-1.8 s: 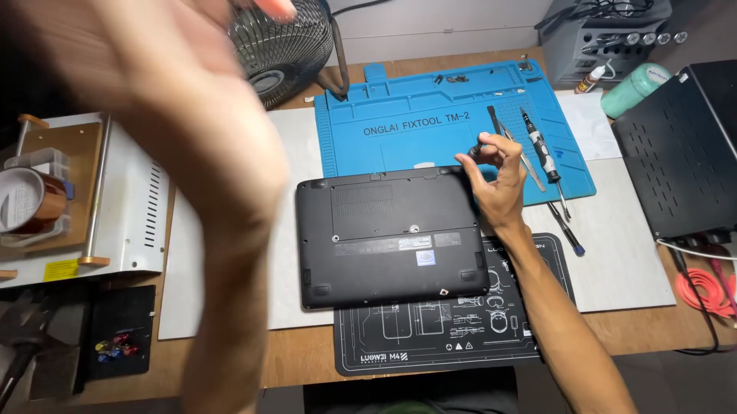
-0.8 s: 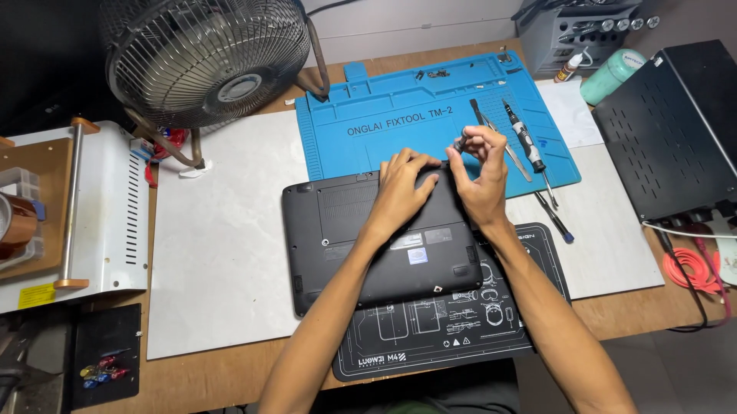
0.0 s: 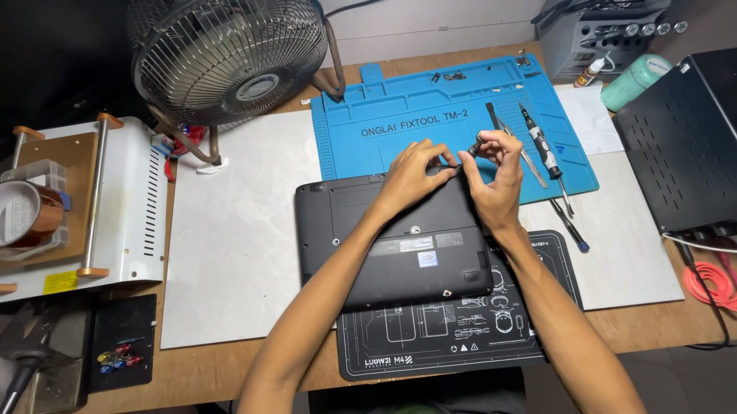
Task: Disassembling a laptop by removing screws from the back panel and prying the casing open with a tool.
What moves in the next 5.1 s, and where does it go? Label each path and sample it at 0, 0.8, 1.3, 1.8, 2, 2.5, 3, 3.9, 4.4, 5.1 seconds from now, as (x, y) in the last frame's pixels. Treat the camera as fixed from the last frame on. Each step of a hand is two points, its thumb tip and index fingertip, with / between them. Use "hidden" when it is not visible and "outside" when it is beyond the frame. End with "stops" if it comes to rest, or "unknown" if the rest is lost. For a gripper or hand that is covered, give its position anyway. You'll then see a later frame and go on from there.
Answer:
precision screwdriver with silver cap: (474, 151) (474, 147) (475, 146) (474, 148) (472, 149) (479, 149) (478, 148) (479, 146) (491, 145) (488, 146)
left hand: (452, 175)/(452, 167) (453, 175)/(454, 167) (452, 175)/(455, 166) (453, 175)/(455, 166) (454, 176)/(456, 165) (453, 176)/(455, 165) (452, 172)/(451, 169) (450, 167)/(448, 167) (451, 162)/(445, 163) (443, 158)/(436, 158)
right hand: (464, 153)/(487, 131) (467, 155)/(485, 130) (470, 156)/(488, 129) (467, 157)/(487, 130) (468, 158)/(483, 131) (470, 158)/(497, 135) (470, 155)/(504, 132) (469, 155)/(479, 133) (482, 150)/(492, 134) (477, 152)/(487, 135)

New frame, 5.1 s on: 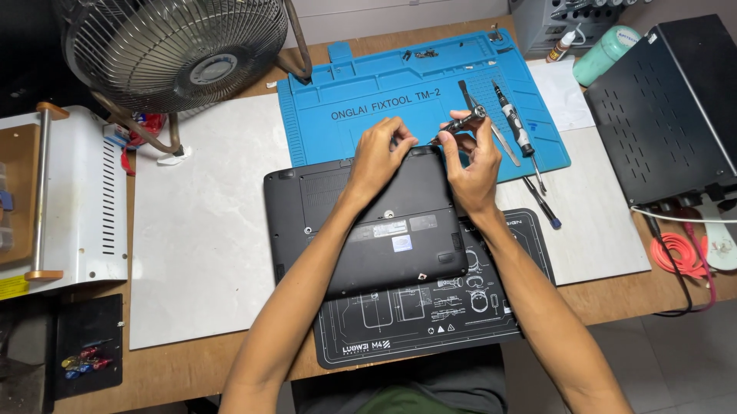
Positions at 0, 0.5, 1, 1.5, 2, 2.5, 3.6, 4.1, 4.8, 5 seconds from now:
precision screwdriver with silver cap: (457, 125) (458, 128) (456, 127) (457, 125) (414, 136) (381, 145) stops
left hand: (415, 139)/(408, 140) (344, 100)/(341, 101) (340, 105)/(341, 98) (332, 88)/(336, 93) (356, 141)/(365, 132) (382, 118)/(389, 123) (394, 123)/(394, 113) (388, 119)/(389, 111) (386, 119)/(387, 110) (391, 124)/(392, 113)
right hand: (446, 132)/(456, 114) (445, 133)/(452, 115) (445, 133)/(453, 117) (446, 132)/(456, 117) (408, 146)/(410, 125) (376, 161)/(384, 145) (369, 158)/(371, 139) (369, 160)/(373, 141) (367, 162)/(376, 135) (359, 168)/(369, 130)

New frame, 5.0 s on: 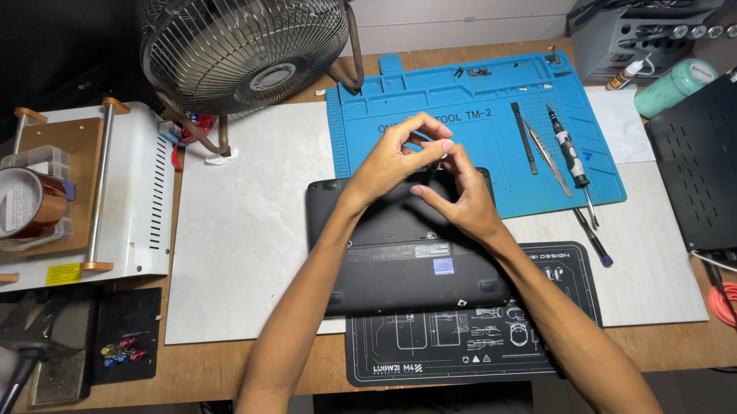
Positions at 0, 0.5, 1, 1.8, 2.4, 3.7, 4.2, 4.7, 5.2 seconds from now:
precision screwdriver with silver cap: (435, 162) (436, 161) (435, 159) (455, 154) (456, 154) (465, 148) stops
left hand: (449, 145)/(449, 132) (449, 143)/(449, 131) (450, 141)/(451, 133) (427, 176)/(430, 170) (417, 183)/(422, 171) (420, 163)/(418, 161) (392, 132)/(388, 135) (375, 99)/(383, 93) (377, 120)/(384, 111)
right hand: (410, 187)/(425, 149) (413, 182)/(429, 146) (421, 175)/(431, 153) (445, 159)/(456, 143) (450, 154)/(459, 141) (460, 150)/(465, 138) (455, 152)/(461, 140) stops

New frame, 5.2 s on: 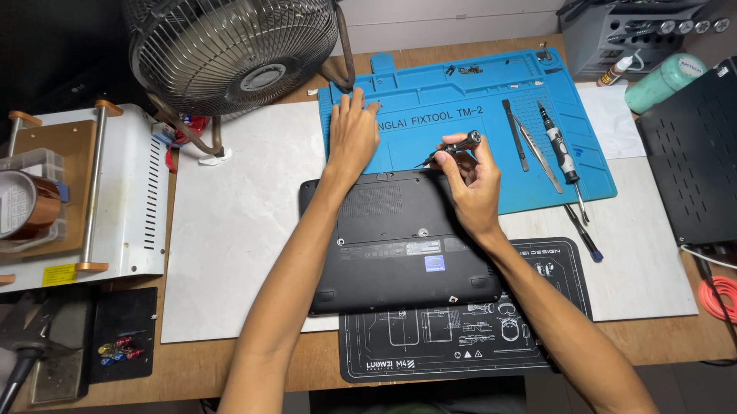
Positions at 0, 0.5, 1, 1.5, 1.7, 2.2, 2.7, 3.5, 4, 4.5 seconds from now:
left hand: (369, 119)/(375, 110) (371, 122)/(376, 109) (372, 122)/(378, 111) (380, 126)/(391, 104) (378, 121)/(392, 100) (379, 117)/(389, 106) (379, 119)/(387, 108) (385, 118)/(396, 106) (391, 119)/(398, 102) (390, 116)/(395, 99)

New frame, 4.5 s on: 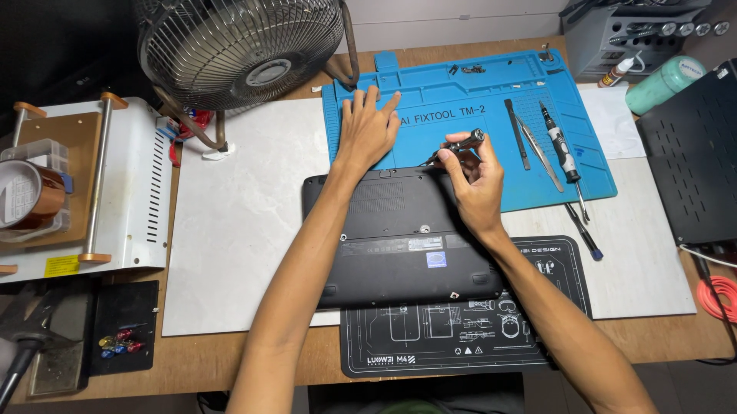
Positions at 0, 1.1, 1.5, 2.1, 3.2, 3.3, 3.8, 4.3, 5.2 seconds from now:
precision screwdriver with silver cap: (454, 147) (417, 147) (390, 147) (339, 135) (308, 142) (309, 143) (309, 146) (292, 152) (291, 159)
left hand: (393, 114)/(398, 98) (364, 133)/(358, 151) (365, 135)/(362, 151) (335, 122)/(342, 132) (306, 122)/(323, 106) (306, 122)/(323, 107) (309, 129)/(325, 112) (293, 133)/(310, 110) (292, 147)/(310, 121)
right hand: (445, 150)/(450, 140) (406, 157)/(405, 141) (379, 168)/(390, 151) (328, 155)/(333, 141) (301, 159)/(304, 147) (302, 161)/(305, 149) (300, 165)/(300, 149) (285, 170)/(283, 151) (283, 176)/(283, 157)

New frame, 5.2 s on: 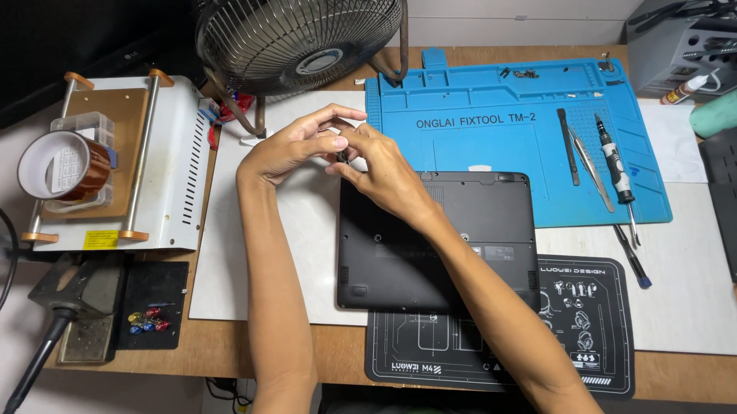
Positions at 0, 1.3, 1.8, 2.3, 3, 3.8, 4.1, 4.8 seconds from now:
precision screwdriver with silver cap: (342, 154) (344, 159) (345, 159) (343, 154) (393, 116) (561, 65) (606, 61) (544, 196)
left hand: (346, 141)/(364, 116) (346, 140)/(364, 112) (350, 140)/(366, 111) (349, 137)/(365, 108) (378, 160)/(380, 156) (444, 90)/(445, 95) (420, 112)/(415, 106) (382, 212)/(340, 193)
right hand: (331, 170)/(333, 151) (312, 181)/(320, 131) (317, 179)/(325, 133) (331, 174)/(330, 138) (381, 133)/(389, 114) (548, 73)/(560, 58) (599, 57)/(592, 51) (514, 204)/(533, 211)

